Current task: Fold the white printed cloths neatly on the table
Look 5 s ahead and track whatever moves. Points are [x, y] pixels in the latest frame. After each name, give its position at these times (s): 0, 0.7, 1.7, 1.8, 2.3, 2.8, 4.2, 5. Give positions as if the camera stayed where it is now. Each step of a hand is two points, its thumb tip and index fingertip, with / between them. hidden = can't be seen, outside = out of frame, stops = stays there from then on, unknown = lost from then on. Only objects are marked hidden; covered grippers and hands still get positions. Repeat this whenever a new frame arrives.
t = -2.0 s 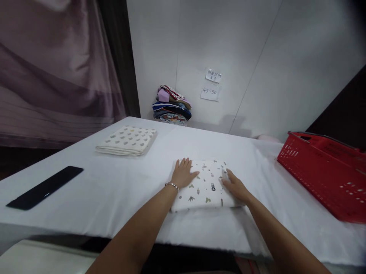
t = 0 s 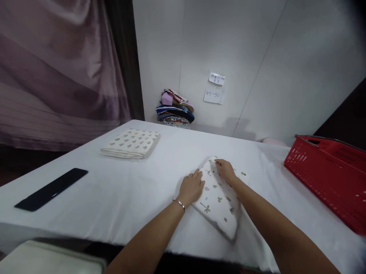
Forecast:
folded white cloth with small mixed prints: [220, 195] [220, 195] [220, 195] [220, 195] [220, 195] [219, 191] [224, 189] [224, 189]
left hand: [203, 181]/[203, 173] [203, 182]/[203, 173] [203, 182]/[203, 173] [203, 182]/[203, 173] [201, 180]/[202, 172] [198, 179]/[197, 180] [211, 174]/[204, 175] [206, 175]/[200, 171]
right hand: [217, 163]/[213, 161] [212, 159]/[210, 160] [207, 163]/[209, 157] [207, 164]/[208, 158] [228, 188]/[231, 178] [238, 190]/[243, 178] [216, 198]/[215, 186] [221, 170]/[223, 163]

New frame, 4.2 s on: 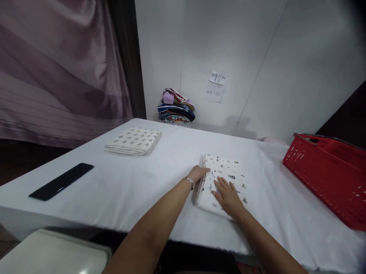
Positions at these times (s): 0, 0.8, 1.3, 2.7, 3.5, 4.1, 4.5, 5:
left hand: [209, 170]/[203, 171] [205, 171]/[199, 167] [204, 170]/[201, 168] [203, 170]/[200, 167] [204, 170]/[200, 167] [204, 170]/[200, 167] [207, 173]/[199, 169] [204, 179]/[200, 167]
right hand: [214, 192]/[213, 181] [219, 166]/[221, 160] [233, 160]/[235, 158] [240, 191]/[245, 182] [208, 192]/[208, 179] [200, 204]/[199, 187] stops

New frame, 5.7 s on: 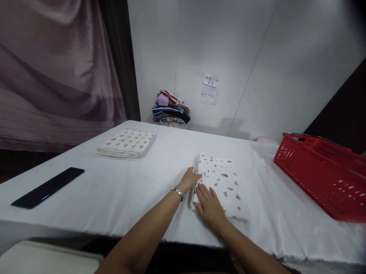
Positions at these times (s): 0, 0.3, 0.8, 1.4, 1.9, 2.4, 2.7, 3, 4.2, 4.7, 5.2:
left hand: [201, 176]/[193, 168] [200, 180]/[193, 170] [199, 176]/[195, 167] [198, 177]/[196, 168] [198, 176]/[196, 168] [198, 176]/[196, 169] [198, 176]/[196, 169] [198, 176]/[196, 169] [207, 183]/[199, 174] [207, 182]/[200, 174] [208, 177]/[200, 172]
right hand: [195, 203]/[195, 188] [195, 203]/[195, 188] [201, 194]/[198, 185] [205, 170]/[205, 164] [200, 165]/[200, 160] [216, 163]/[218, 158] [220, 167]/[221, 161] [221, 179]/[222, 172] [238, 179]/[238, 172] [238, 179]/[238, 172] [236, 181]/[235, 173]

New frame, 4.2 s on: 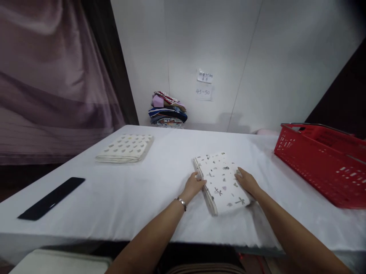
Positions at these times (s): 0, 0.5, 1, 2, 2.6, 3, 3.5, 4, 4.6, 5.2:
folded white cloth with small mixed prints: [221, 182] [222, 181] [221, 182] [213, 183] [213, 186] [213, 188] [212, 187] [210, 188] [210, 188] [211, 184]
left hand: [206, 181]/[198, 172] [205, 180]/[199, 173] [206, 175]/[199, 170] [196, 166]/[188, 163] [192, 163]/[183, 162] [190, 161]/[186, 159] [186, 159]/[185, 160] stops
right hand: [237, 174]/[238, 167] [237, 174]/[237, 167] [236, 177]/[234, 168] [230, 184]/[234, 176] [230, 182]/[233, 175] unknown

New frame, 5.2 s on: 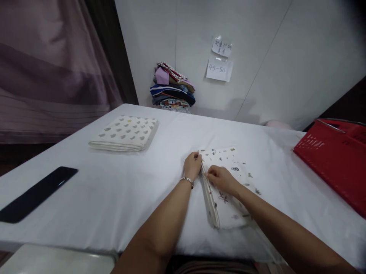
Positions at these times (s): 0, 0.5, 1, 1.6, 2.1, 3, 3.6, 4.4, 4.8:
folded white cloth with small mixed prints: [229, 184] [228, 184] [230, 184] [229, 183] [230, 184] [232, 189] [232, 189] [233, 188] [243, 189]
left hand: [200, 155]/[200, 154] [200, 155]/[200, 154] [200, 155]/[200, 155] [203, 156]/[201, 155] [202, 156]/[198, 151] [217, 170]/[207, 158] [215, 170]/[207, 159] [219, 193]/[209, 177] [227, 197]/[227, 185]
right hand: [207, 173]/[209, 177] [211, 178]/[209, 179] [210, 179]/[207, 179] [207, 196]/[201, 191] [207, 219]/[199, 204] [203, 236]/[197, 219] [244, 192]/[243, 179] [249, 187]/[250, 175] [261, 177]/[258, 168]

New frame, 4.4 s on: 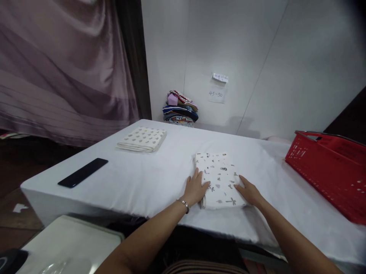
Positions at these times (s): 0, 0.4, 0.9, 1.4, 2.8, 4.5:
folded white cloth with small mixed prints: [220, 180] [227, 179] [232, 176] [231, 175] [229, 174] [233, 183]
left hand: [209, 183]/[202, 173] [214, 185]/[215, 178] [198, 164]/[206, 163] [200, 163]/[205, 165] [198, 162]/[203, 163] [215, 177]/[212, 175]
right hand: [237, 184]/[240, 176] [246, 175]/[245, 169] [233, 204]/[229, 195] [230, 196]/[228, 193] [229, 200]/[225, 193] unknown

